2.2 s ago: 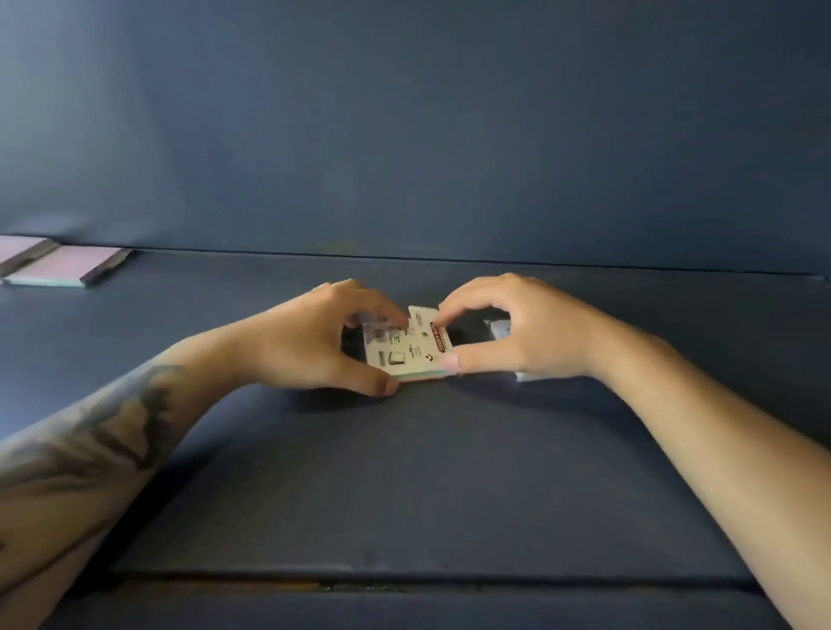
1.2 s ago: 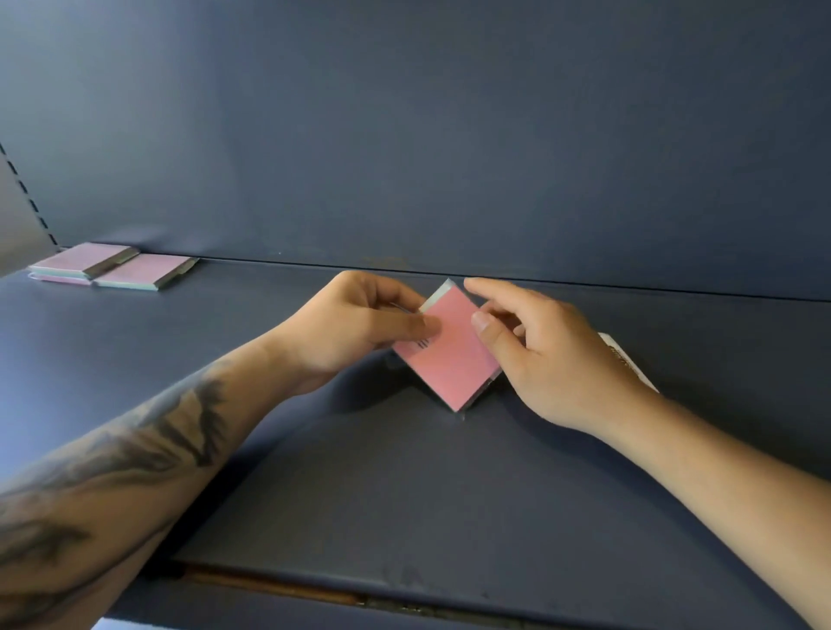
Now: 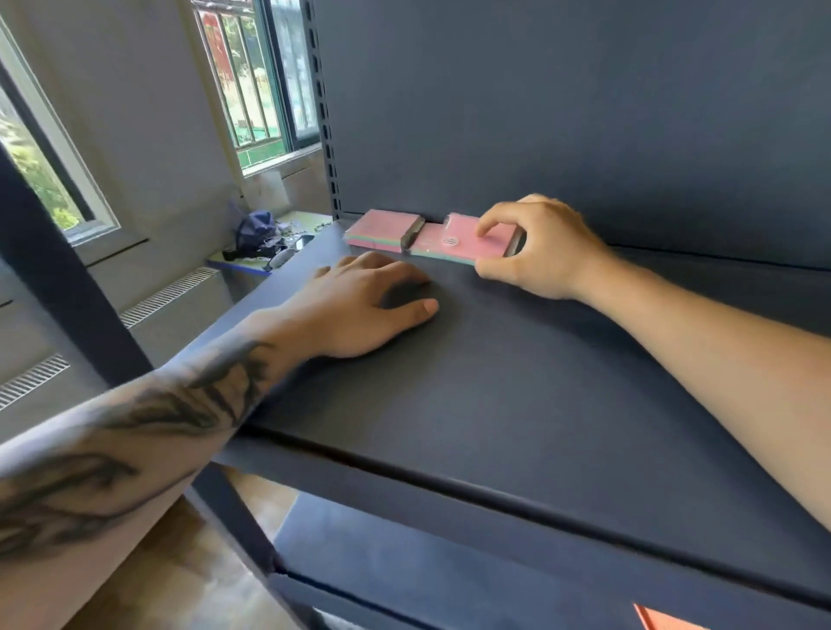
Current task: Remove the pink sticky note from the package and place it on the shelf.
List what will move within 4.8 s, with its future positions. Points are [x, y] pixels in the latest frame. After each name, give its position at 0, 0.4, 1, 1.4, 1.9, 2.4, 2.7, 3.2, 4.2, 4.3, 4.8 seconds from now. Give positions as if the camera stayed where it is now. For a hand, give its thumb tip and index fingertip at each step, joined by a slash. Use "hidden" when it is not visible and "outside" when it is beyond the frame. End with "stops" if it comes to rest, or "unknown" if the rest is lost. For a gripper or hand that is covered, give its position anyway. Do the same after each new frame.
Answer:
pink sticky note pack: [475, 238] [447, 235] stops
pink sticky note pack: outside outside outside outside outside outside outside outside [687, 285] [596, 268] [388, 218]
left hand: [437, 301]/[427, 281] [434, 302]/[428, 278] [432, 302]/[427, 279] [545, 325]/[518, 296] outside outside outside outside [634, 338]/[571, 310] [536, 331]/[496, 305] [374, 305]/[364, 276]
right hand: [476, 264]/[473, 234] [449, 255]/[444, 234] [450, 258]/[448, 225] [608, 306]/[594, 271] outside outside outside outside [737, 328]/[715, 262] [620, 304]/[612, 248] [378, 235]/[402, 201]

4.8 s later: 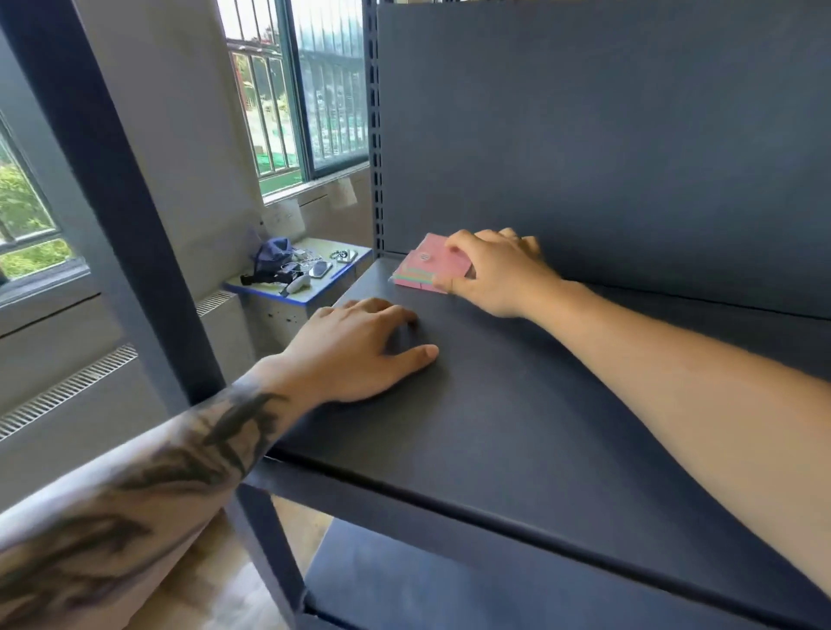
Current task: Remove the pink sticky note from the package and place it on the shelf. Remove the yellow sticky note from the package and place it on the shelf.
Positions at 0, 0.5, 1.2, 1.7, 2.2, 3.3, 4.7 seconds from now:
left hand: [435, 347]/[417, 316] [435, 346]/[415, 317] [493, 384]/[464, 340] outside unknown
right hand: [431, 278]/[450, 244] [423, 275]/[437, 256] [508, 358]/[501, 321] outside unknown

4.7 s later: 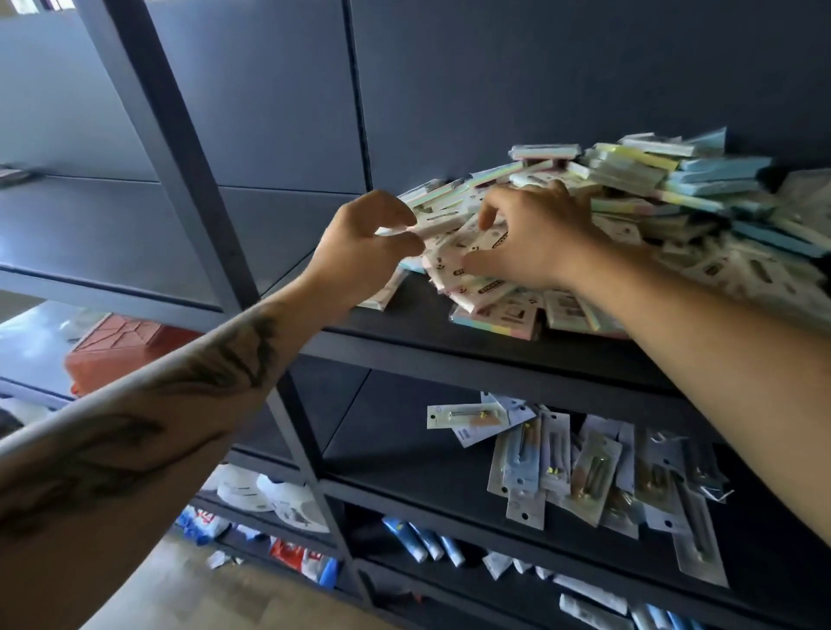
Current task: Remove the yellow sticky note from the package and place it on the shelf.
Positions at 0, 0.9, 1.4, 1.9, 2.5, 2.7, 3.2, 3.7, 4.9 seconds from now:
rainbow striped sticky note pack: [470, 260] [61, 410] outside outside outside [26, 194] [34, 200] [8, 173] [49, 186]
yellow sticky note pack: [418, 230] outside outside outside outside outside outside stops
left hand: [424, 243]/[418, 223] outside outside outside outside outside outside/[23, 191] [6, 178]/[14, 178] [2, 196]/[33, 182]
right hand: [455, 260]/[484, 230] [70, 433]/[146, 376] outside outside outside/[7, 193] [24, 202]/[40, 189] [33, 213]/[40, 196] outside/[26, 172] [38, 201]/[45, 180]

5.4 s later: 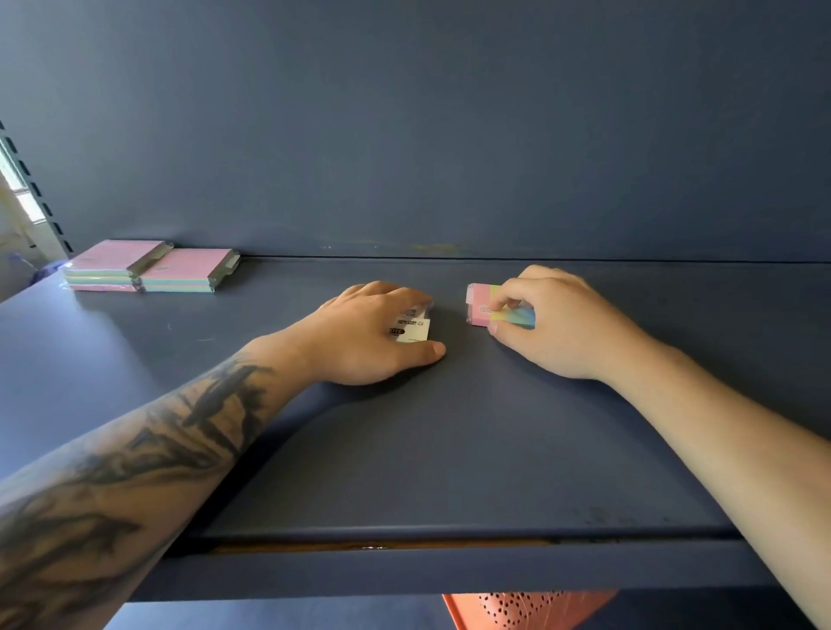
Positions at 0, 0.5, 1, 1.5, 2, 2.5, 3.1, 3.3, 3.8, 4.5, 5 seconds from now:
rainbow striped sticky note pack: [500, 307] [487, 276] [493, 274] stops
yellow sticky note pack: [409, 326] [406, 323] [387, 321] [391, 268] [388, 294] [377, 320] [318, 301] [300, 286] [301, 273] stops
left hand: [444, 343]/[434, 296] [428, 354]/[431, 295] [392, 350]/[402, 307] [392, 254]/[397, 282] [379, 273]/[383, 283] [374, 313]/[368, 280] [279, 349]/[276, 309] [275, 351]/[272, 311] [270, 353]/[268, 313] [269, 353]/[270, 316] [255, 373]/[252, 330]
right hand: [490, 320]/[489, 310] [475, 301]/[482, 276] [446, 286]/[444, 273] [424, 273]/[418, 250] [387, 338]/[402, 268] [382, 336]/[383, 307] [342, 305]/[341, 298] [321, 292]/[323, 289] [324, 279]/[322, 276] [310, 281]/[311, 266] [328, 326]/[346, 285]

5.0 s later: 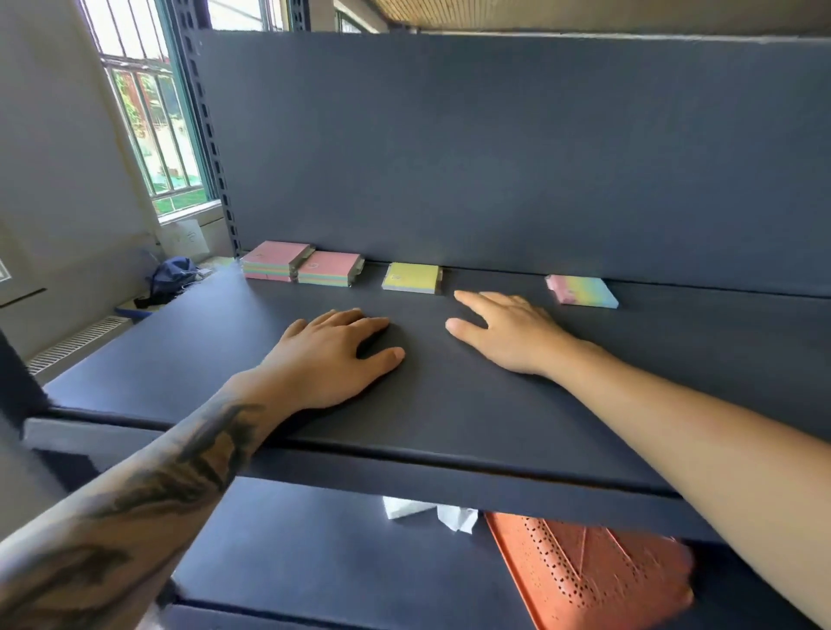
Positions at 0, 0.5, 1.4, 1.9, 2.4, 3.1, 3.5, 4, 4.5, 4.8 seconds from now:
yellow sticky note pack: hidden outside outside outside outside outside outside hidden outside [641, 570]
rainbow striped sticky note pack: hidden hidden outside outside outside outside outside outside outside [723, 478]
left hand: [402, 347]/[388, 317] outside/[743, 490] unknown
right hand: [449, 320]/[458, 289] outside unknown

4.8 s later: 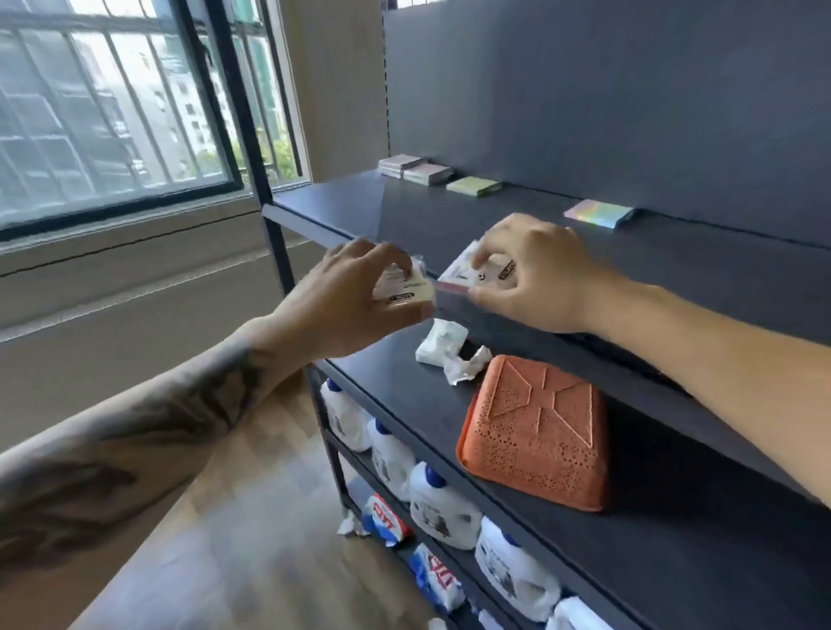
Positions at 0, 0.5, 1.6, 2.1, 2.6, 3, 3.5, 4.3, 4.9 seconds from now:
yellow sticky note pack: [403, 287] [541, 246] [544, 227] [531, 215] [504, 189] [505, 193] [502, 192] [498, 185] [498, 185]
rainbow striped sticky note pack: [476, 270] [630, 266] [688, 282] [688, 282] [688, 282] [688, 282] [688, 282] [648, 293] [664, 260]
left hand: [433, 308]/[411, 269] [543, 249]/[550, 229] [533, 189]/[520, 217] [522, 170]/[517, 210] [444, 198]/[451, 197] [447, 202]/[454, 195] [451, 204]/[459, 182] [572, 257]/[606, 237] [601, 194]/[596, 244]
right hand: [465, 284]/[473, 269] [583, 258]/[593, 240] [563, 204]/[565, 188] [499, 224]/[524, 196] [488, 197]/[501, 179] [492, 201]/[496, 188] [492, 197]/[494, 189] [615, 232]/[617, 232] [656, 240]/[649, 221]

